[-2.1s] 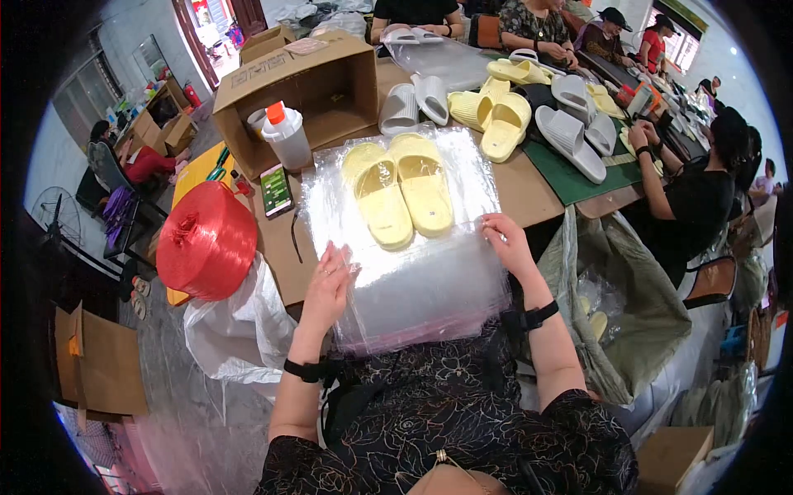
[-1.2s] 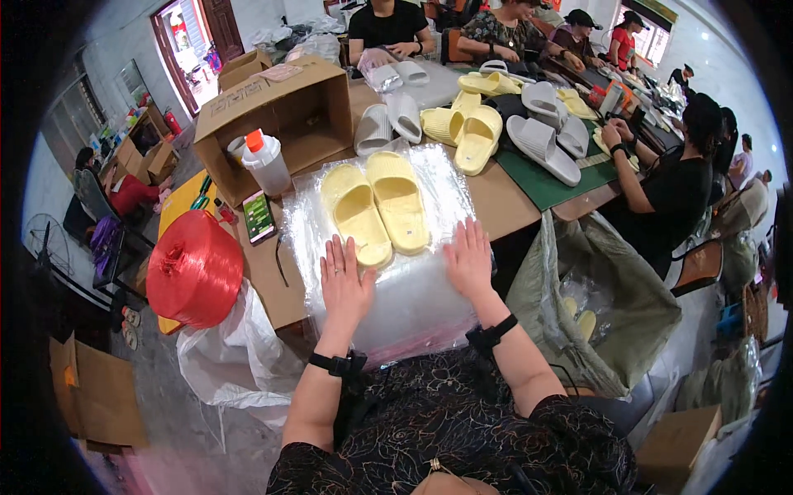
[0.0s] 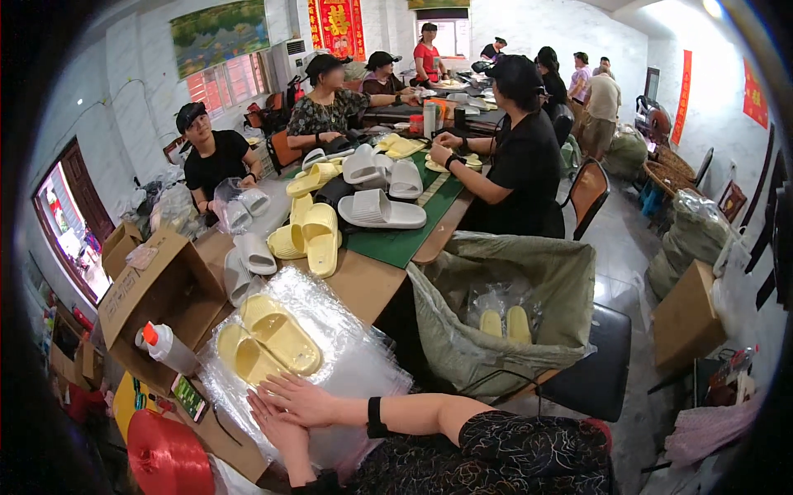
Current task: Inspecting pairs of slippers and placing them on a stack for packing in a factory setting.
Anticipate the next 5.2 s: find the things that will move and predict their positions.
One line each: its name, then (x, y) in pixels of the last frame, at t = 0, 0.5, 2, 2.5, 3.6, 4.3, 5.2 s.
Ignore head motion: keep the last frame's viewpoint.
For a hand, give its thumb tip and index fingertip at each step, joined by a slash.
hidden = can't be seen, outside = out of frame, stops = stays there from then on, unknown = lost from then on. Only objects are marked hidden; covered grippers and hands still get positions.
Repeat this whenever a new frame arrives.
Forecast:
pair of yellow slippers in a clear bag: (269, 342) (269, 342) (266, 351) (268, 347) (378, 269) (488, 323) (488, 323)
pair of yellow slippers: (307, 238) (307, 238) (307, 238) (307, 238) (307, 238) (307, 238) (295, 198)
right hand: (280, 416)/(264, 390) (336, 347)/(337, 317) (310, 368)/(305, 337) (255, 354)/(271, 331) (404, 274)/(402, 277) (366, 279)/(369, 273) (316, 202)/(319, 194)

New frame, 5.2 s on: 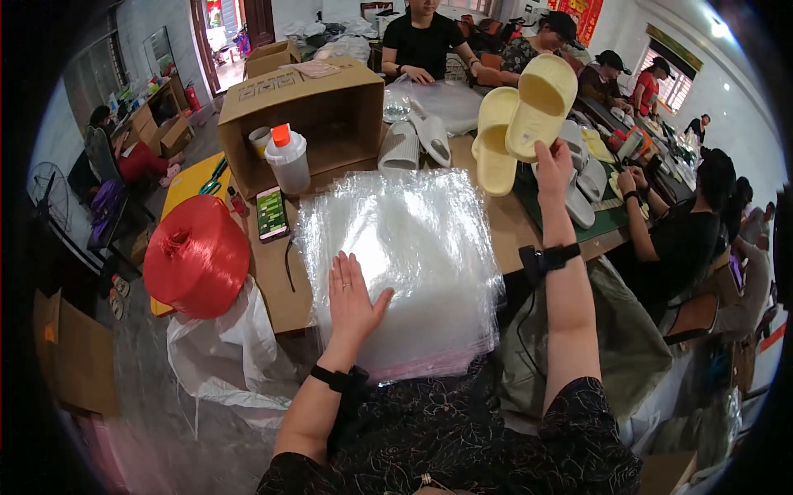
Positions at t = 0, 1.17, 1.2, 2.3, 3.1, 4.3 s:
pair of yellow slippers: (523, 121) (414, 226) (414, 226) (529, 264) (530, 292) (447, 304)
clear plastic bag: hidden hidden hidden (399, 235) (400, 235) (414, 243)
right hand: (538, 139)/(542, 135) (465, 237)/(469, 230) (464, 237)/(470, 229) (533, 263)/(528, 260) (539, 293)/(534, 286) (442, 310)/(453, 309)

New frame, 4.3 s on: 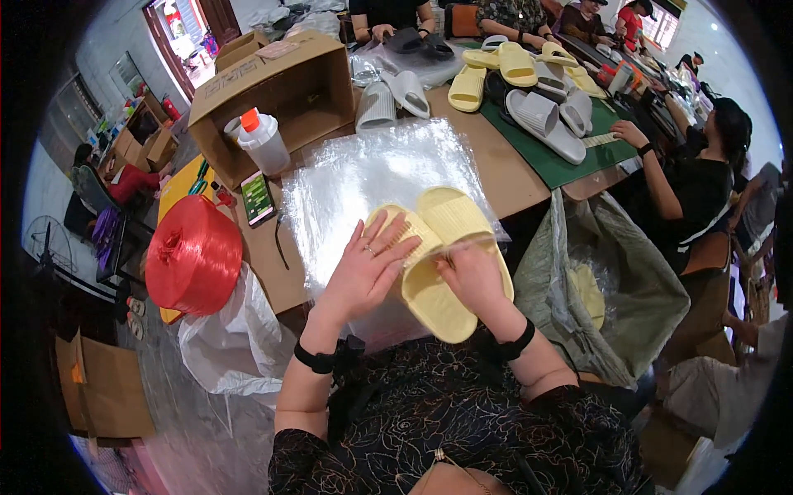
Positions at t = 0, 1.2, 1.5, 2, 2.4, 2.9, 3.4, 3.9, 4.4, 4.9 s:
pair of yellow slippers: (440, 257) (400, 198) stops
clear plastic bag: (394, 198) (398, 217) (396, 210) (402, 222) (399, 225) (393, 220) (393, 203) (404, 203) (399, 200) (401, 197)
left hand: (395, 263)/(414, 238) (383, 240)/(357, 197) (368, 256)/(338, 209) (355, 275)/(356, 282) (335, 283)/(343, 285) (317, 275)/(323, 277) (315, 267)/(312, 249) (350, 231)/(340, 202) (363, 248)/(347, 209) (360, 245)/(342, 209)
right hand: (437, 264)/(449, 261) (458, 360)/(436, 342) (438, 249)/(435, 230) (478, 241)/(479, 245) (482, 251)/(478, 254) (471, 238)/(467, 237) (457, 233)/(462, 233) (443, 225)/(447, 220) (434, 221)/(439, 216) (432, 218)/(437, 215)

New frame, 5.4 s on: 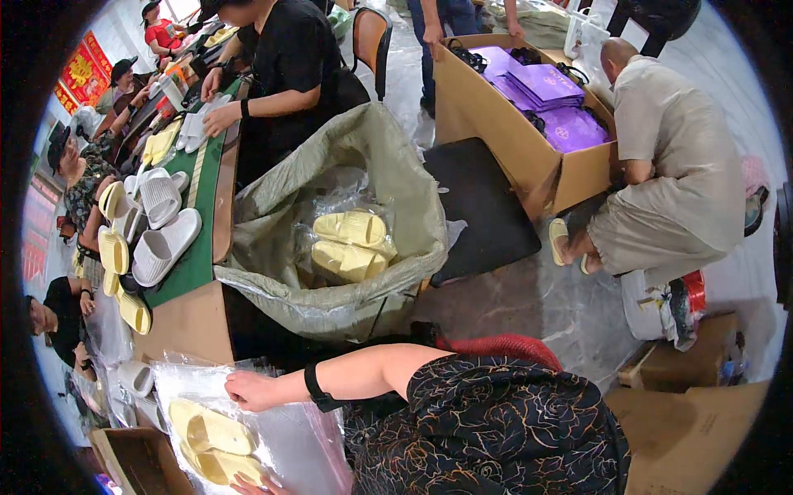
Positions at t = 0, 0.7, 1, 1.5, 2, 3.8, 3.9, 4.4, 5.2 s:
pair of yellow slippers: (216, 443) (216, 443) (216, 443) (216, 443) (216, 443) (219, 435) (217, 437) (207, 430) (199, 437)
clear plastic bag: (226, 433) (225, 432) (224, 432) (224, 432) (226, 439) (217, 435) (216, 436) (209, 427) (203, 434)
right hand: (240, 402)/(239, 398) (239, 401)/(238, 399) (240, 400)/(238, 398) (239, 396)/(240, 393) (251, 388)/(251, 386) (215, 441)/(214, 439) (214, 442)/(213, 440) (204, 437)/(198, 431) (405, 139)/(398, 171)

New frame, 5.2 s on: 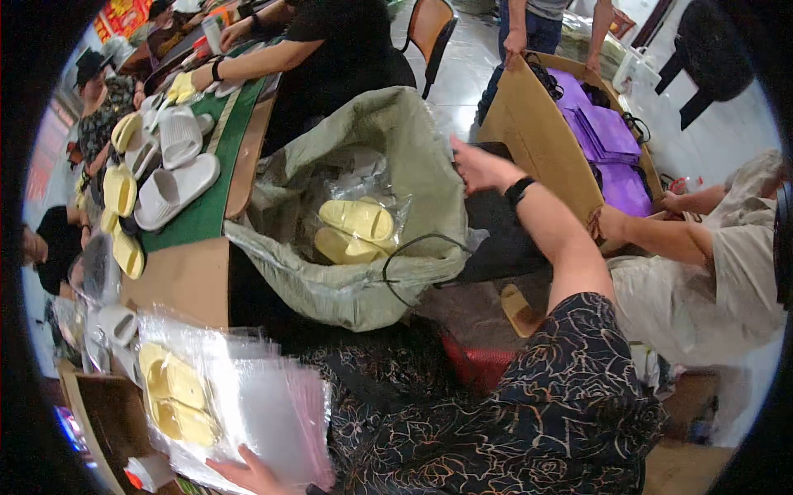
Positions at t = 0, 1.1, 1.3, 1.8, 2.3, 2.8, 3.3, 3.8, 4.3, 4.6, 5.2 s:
large green woven sack: (353, 208) (328, 201) (329, 213) stops
black padded stool: (502, 223) (447, 230) (446, 241) (450, 235) (456, 222) (452, 209) (456, 217) (467, 216) hidden hidden hidden
left hand: (236, 445)/(205, 458) (245, 450)/(212, 468) (245, 449)/(211, 467) (242, 454)/(210, 469) (235, 459)/(207, 465) (252, 449)/(218, 457) (255, 442)/(219, 453) (254, 437)/(219, 452) (253, 430)/(220, 446) (251, 425)/(219, 441) (250, 422)/(220, 443)
right hand: (452, 136)/(435, 164) (344, 242)/(347, 252) (440, 207)/(462, 206) (485, 208)/(516, 221) (481, 204)/(511, 201) (370, 276)/(361, 262) (396, 273)/(389, 259) (416, 276)/(406, 263) (294, 389)/(293, 381) (187, 412)/(182, 382) (176, 382)/(174, 369)

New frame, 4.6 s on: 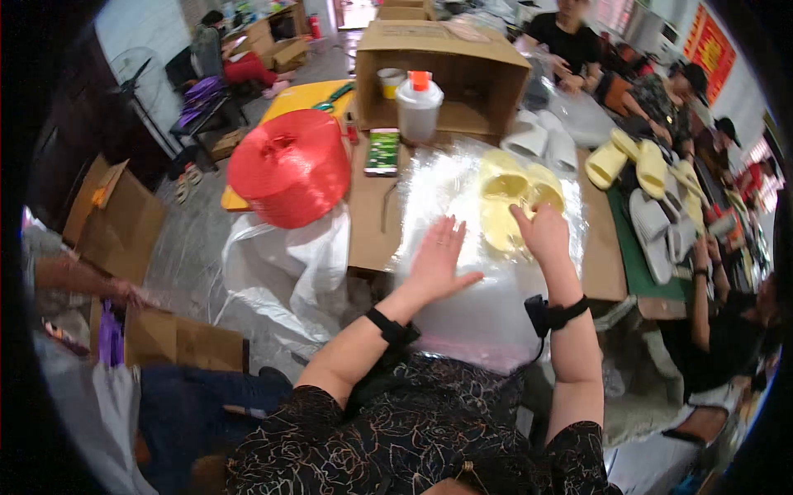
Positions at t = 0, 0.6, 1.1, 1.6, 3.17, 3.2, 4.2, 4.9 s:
pair of yellow slippers: (518, 200) (518, 195) (629, 287) (607, 373) hidden hidden hidden hidden
clear plastic bag: (518, 204) (518, 199) (628, 289) (606, 375) hidden hidden hidden hidden
pair of light grey slippers: (540, 137) (540, 137) (540, 137) (540, 137) (619, 126) (618, 129) (505, 236) (509, 231)
right hand: (511, 209)/(535, 213) (517, 193)/(525, 193) (622, 298)/(622, 295) (609, 345)/(614, 350) (625, 132)/(627, 128) (635, 133)/(634, 128) (523, 227)/(537, 220) (530, 225)/(537, 214)

